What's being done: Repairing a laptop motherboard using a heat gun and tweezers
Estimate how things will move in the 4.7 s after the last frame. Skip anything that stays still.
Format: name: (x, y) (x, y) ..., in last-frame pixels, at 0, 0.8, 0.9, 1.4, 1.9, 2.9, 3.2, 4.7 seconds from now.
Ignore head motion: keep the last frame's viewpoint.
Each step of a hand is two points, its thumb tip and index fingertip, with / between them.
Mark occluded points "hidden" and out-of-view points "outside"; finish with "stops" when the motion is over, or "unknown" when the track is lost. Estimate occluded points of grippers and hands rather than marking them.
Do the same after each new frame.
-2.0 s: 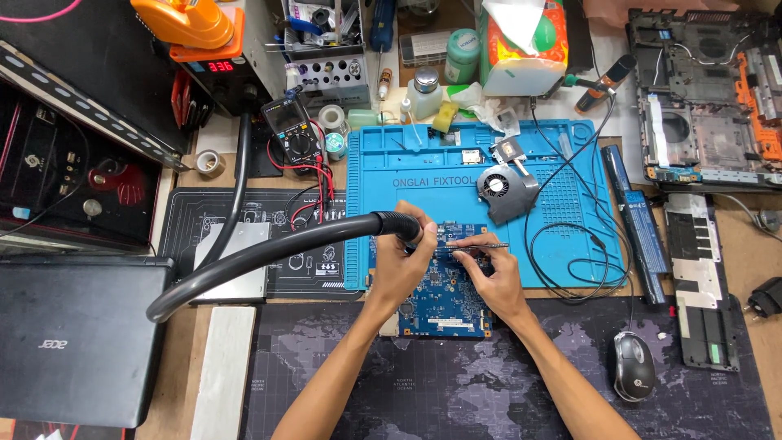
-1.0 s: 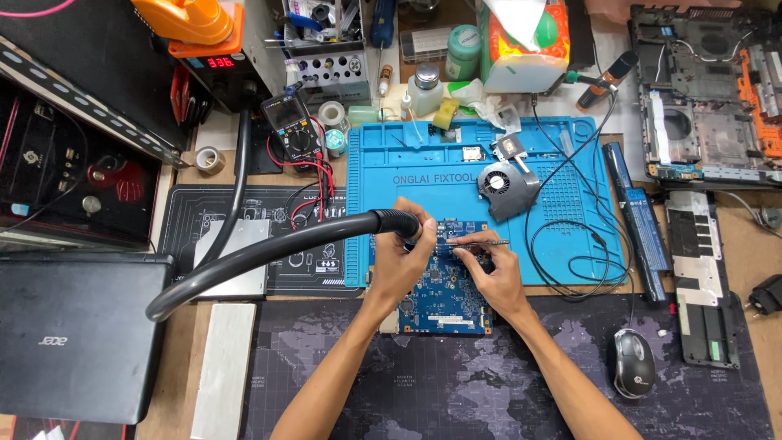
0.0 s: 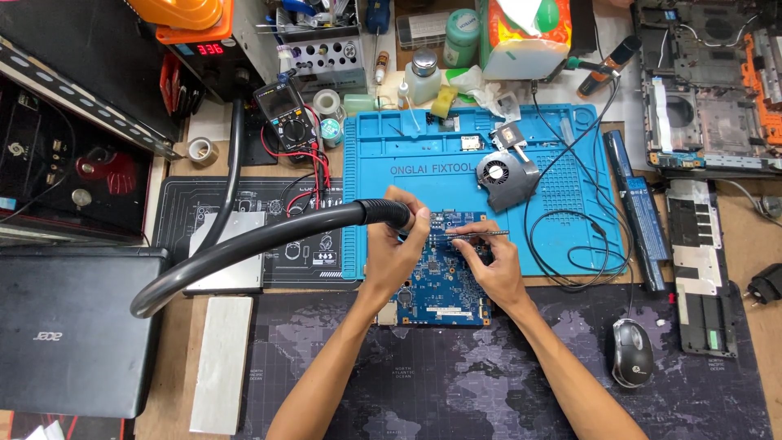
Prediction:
black heat gun with hose: (392, 214) (393, 212) (393, 212) (395, 212) (398, 213) (381, 214) (378, 215) (372, 211)
metal tweezers: (478, 233) (478, 235) (478, 235) (477, 233) (478, 234) (492, 227) (508, 211) (471, 131)
left hand: (424, 210)/(420, 218) (425, 208)/(422, 218) (425, 207)/(422, 217) (430, 210)/(425, 218) (431, 212)/(427, 219) (419, 209)/(415, 218) (418, 210)/(414, 218) (410, 204)/(404, 212)
right hand: (457, 239)/(457, 232) (455, 239)/(456, 231) (455, 240)/(455, 233) (453, 239)/(455, 232) (454, 240)/(454, 232) (465, 234)/(466, 228) (503, 215)/(504, 205) (459, 138)/(461, 130)

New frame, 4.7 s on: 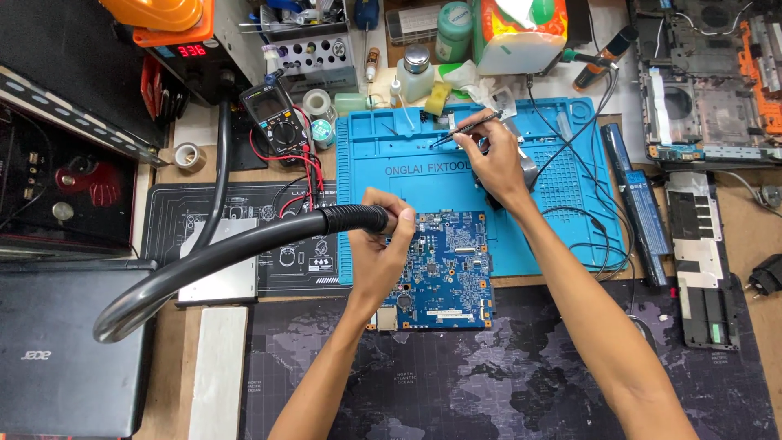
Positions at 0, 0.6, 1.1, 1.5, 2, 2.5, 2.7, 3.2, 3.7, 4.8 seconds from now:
black heat gun with hose: (368, 218) (373, 216) (386, 218) (382, 214) (388, 214) (390, 214) (390, 213) (391, 214) (390, 215) (393, 220)
metal tweezers: (467, 128) (502, 164) (485, 226) (476, 231) stops
left hand: (408, 208)/(401, 217) (411, 209)/(407, 218) (421, 210)/(416, 219) (420, 205)/(415, 214) (424, 206)/(419, 216) stops
right hand: (455, 136)/(457, 128) (483, 166)/(481, 161) (460, 232)/(463, 226) (455, 236)/(456, 229) stops

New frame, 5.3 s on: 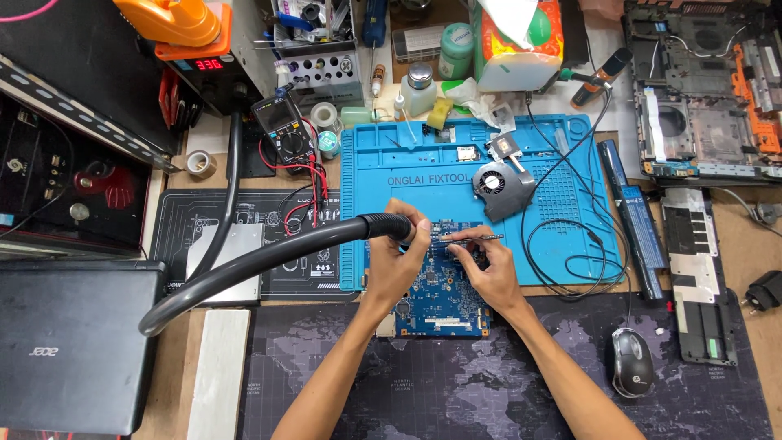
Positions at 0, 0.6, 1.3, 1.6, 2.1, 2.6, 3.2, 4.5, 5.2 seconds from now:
black heat gun with hose: (392, 226) (390, 225) (390, 226) (389, 226) (358, 225) (336, 230) (336, 227) (386, 264) (282, 232)
metal tweezers: (474, 238) (473, 237) (473, 238) (472, 238) (483, 230) (471, 143) (467, 139) (484, 274) (484, 274)
left hand: (424, 217)/(422, 228) (422, 218)/(418, 228) (421, 216)/(419, 229) (422, 218)/(419, 228) (398, 210)/(391, 219) (378, 211)/(367, 221) (378, 209)/(367, 220) (378, 292)/(374, 235) (255, 281)/(237, 247)
right hand: (451, 244)/(450, 239) (450, 246)/(451, 239) (452, 244)/(450, 240) (451, 245)/(451, 240) (460, 237)/(462, 231) (459, 148)/(462, 143) (457, 145)/(457, 137) (399, 282)/(371, 263) (289, 248)/(275, 242)

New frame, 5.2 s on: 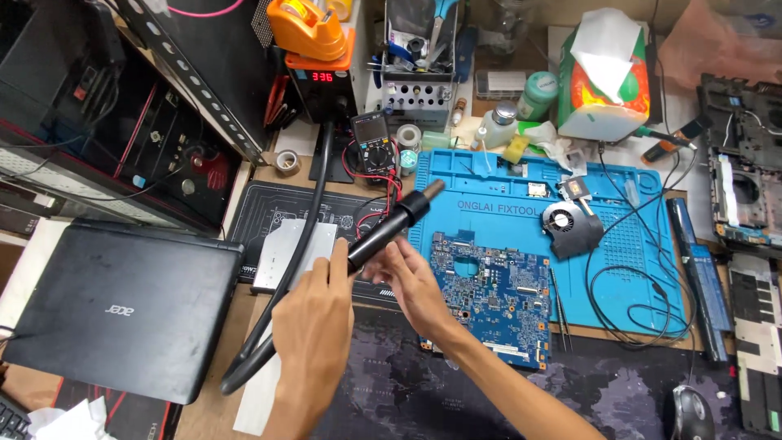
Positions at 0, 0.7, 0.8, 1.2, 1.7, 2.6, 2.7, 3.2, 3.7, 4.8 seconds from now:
black heat gun with hose: (381, 235) (351, 241) (313, 241) (262, 203) (241, 169) (271, 78) (271, 80) (277, 72) stops
metal tweezers: (560, 306) (560, 306) (560, 306) (560, 306) (560, 306) (560, 306) (560, 306) (560, 306) (560, 306) (575, 295)
left hand: (349, 276)/(340, 242) (311, 301)/(300, 248) (290, 292)/(255, 253) (262, 256)/(237, 245) (248, 211)/(239, 209) (283, 107)/(256, 99) (284, 120)/(257, 107) (342, 177)/(339, 161) (370, 245)/(387, 215) (416, 244)/(424, 232)
right hand: (386, 250)/(369, 243) (316, 329)/(303, 331) (337, 329)/(321, 337) (400, 328)/(396, 316) (383, 327)/(379, 313) (343, 314)/(335, 293) (342, 314)/(333, 294) (354, 331)/(341, 301) (516, 308)/(510, 291) (570, 319)/(574, 296)

